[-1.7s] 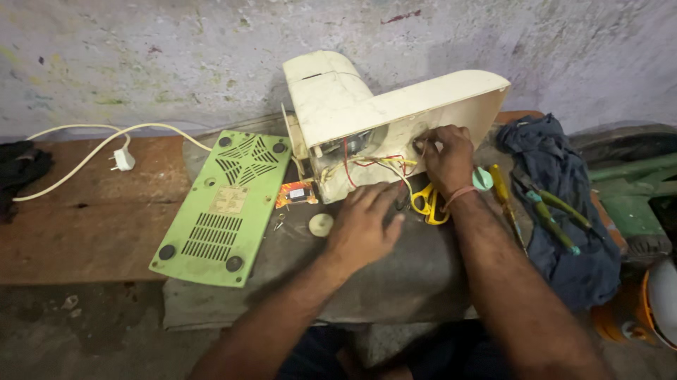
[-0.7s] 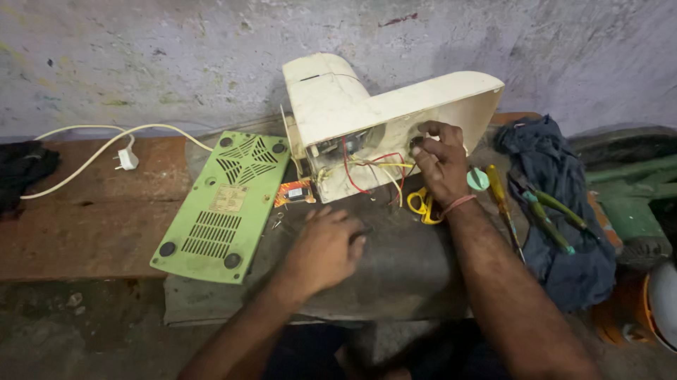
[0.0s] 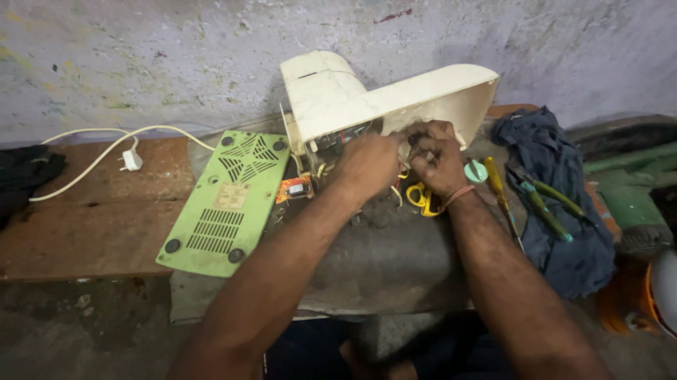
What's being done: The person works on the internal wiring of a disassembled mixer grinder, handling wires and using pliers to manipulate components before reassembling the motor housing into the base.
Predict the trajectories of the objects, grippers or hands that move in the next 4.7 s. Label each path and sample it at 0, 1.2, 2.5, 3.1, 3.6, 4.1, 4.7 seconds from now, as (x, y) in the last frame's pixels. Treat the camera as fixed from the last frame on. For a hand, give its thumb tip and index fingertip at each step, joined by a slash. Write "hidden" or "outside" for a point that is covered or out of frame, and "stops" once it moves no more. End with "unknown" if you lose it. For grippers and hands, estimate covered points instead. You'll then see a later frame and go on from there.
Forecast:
left hand: (386, 157)/(397, 144) (392, 134)/(379, 135) (413, 132)/(412, 128) (398, 133)/(404, 121) (403, 135)/(405, 125) (404, 140)/(405, 117) (402, 135)/(403, 129)
right hand: (415, 161)/(415, 156) (434, 134)/(438, 112) (427, 125)/(434, 121) (431, 134)/(427, 130) (420, 132)/(419, 121) (415, 132)/(417, 125) (437, 125)/(431, 120)

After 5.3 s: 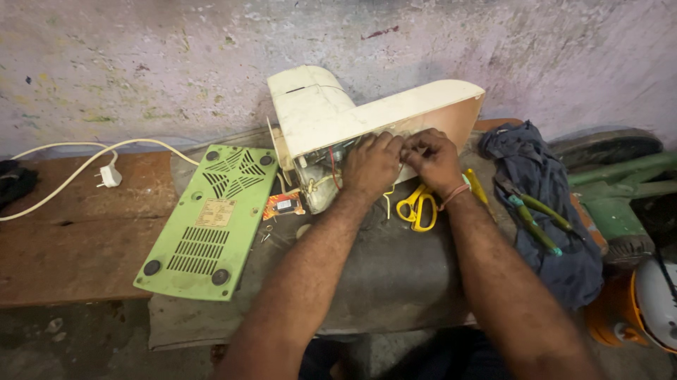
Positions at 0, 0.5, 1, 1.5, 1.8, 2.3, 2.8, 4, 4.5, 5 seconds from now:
red wire: hidden hidden hidden (401, 144) (404, 145) hidden hidden hidden hidden (374, 150)
left hand: (393, 156)/(397, 141) (395, 152)/(393, 150) (400, 154)/(385, 131) (391, 149)/(390, 144) (402, 146)/(391, 141) (397, 152)/(390, 143) (400, 152)/(396, 143) (406, 150)/(404, 147) (404, 148)/(405, 148) (387, 199)/(393, 175)
right hand: (406, 156)/(408, 149) (404, 154)/(405, 149) (410, 157)/(407, 147) (412, 152)/(409, 146) (406, 154)/(406, 148) (411, 150)/(410, 145) (414, 151)/(410, 148) (415, 151)/(413, 146) (419, 147)/(416, 145) (406, 157)/(407, 146)

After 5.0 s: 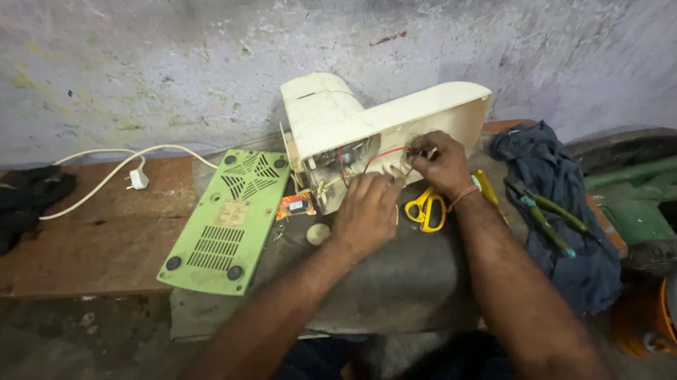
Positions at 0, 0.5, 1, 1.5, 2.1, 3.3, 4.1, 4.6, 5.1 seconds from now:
left hand: (393, 202)/(399, 177) (392, 215)/(395, 201) (374, 208)/(379, 198) (332, 197)/(338, 184) (360, 188)/(361, 178) (362, 220)/(357, 203) (334, 206)/(334, 192) (353, 226)/(348, 200) (400, 231)/(399, 204)
right hand: (414, 160)/(416, 149) (409, 155)/(413, 151) (409, 155)/(413, 154) (412, 153)/(416, 147) (422, 145)/(426, 146) (387, 202)/(394, 194) (411, 183)/(412, 178) (427, 181)/(421, 170) (430, 171)/(437, 169)

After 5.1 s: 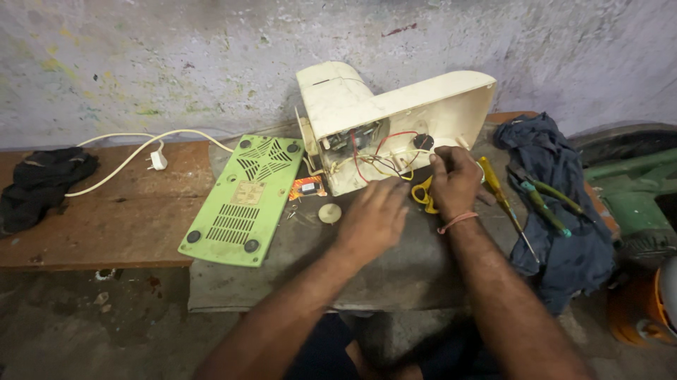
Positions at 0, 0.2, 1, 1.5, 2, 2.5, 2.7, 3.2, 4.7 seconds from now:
yellow wire: (404, 177) (407, 173) (418, 156) (425, 146) (436, 148) (427, 131) (426, 128) hidden hidden
left hand: (404, 211)/(403, 185) (412, 192)/(413, 176) (416, 178)/(414, 169) (419, 152)/(420, 142) (439, 156)/(431, 140) (433, 136)/(428, 129) (436, 130)/(429, 127) (432, 133)/(431, 128) (429, 136)/(417, 120)
right hand: (434, 156)/(440, 155) (440, 156)/(443, 151) (439, 154)/(443, 152) (440, 153)/(443, 150) (441, 156)/(443, 150) (450, 151)/(455, 147) (445, 153)/(450, 148) stops

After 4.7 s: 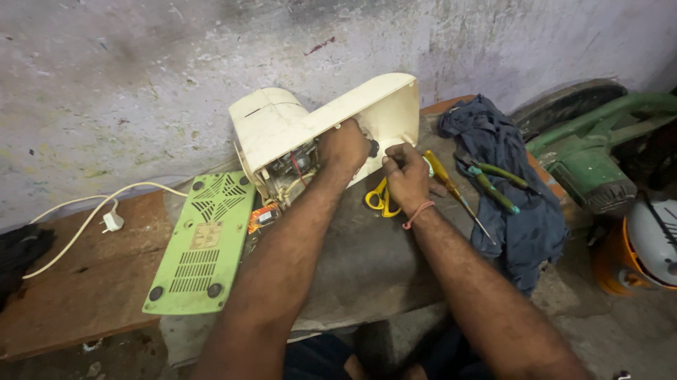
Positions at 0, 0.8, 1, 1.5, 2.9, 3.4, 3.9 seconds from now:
left hand: (369, 144)/(355, 130) (372, 149)/(372, 123) (365, 148)/(365, 130) (365, 192)/(364, 179) (364, 193)/(359, 187) stops
right hand: (387, 159)/(390, 153) (377, 154)/(377, 143) (376, 150)/(376, 143) (365, 138)/(363, 136) (368, 142)/(361, 131) (373, 139)/(362, 131) (360, 142)/(356, 139)

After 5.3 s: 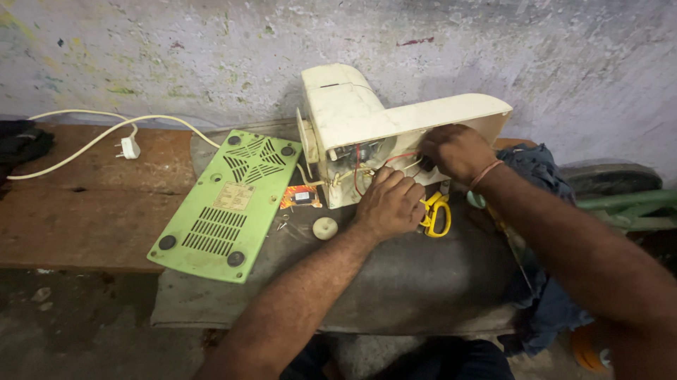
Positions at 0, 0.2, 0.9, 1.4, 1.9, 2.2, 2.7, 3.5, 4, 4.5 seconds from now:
left hand: (418, 202)/(414, 198) (418, 201)/(414, 196) (393, 170)/(383, 140) (317, 152)/(304, 114) (426, 183)/(435, 149) (418, 182)/(441, 133) (419, 181)/(429, 135) (423, 164)/(423, 159) (416, 162)/(413, 159) (419, 157)/(406, 156)
right hand: (432, 158)/(427, 151) (437, 161)/(423, 151) (428, 147)/(424, 144) (427, 156)/(423, 152) (431, 156)/(427, 149) (437, 160)/(437, 157) (438, 162)/(432, 157) (440, 156)/(447, 156) (459, 154)/(462, 151) (458, 158)/(463, 151)

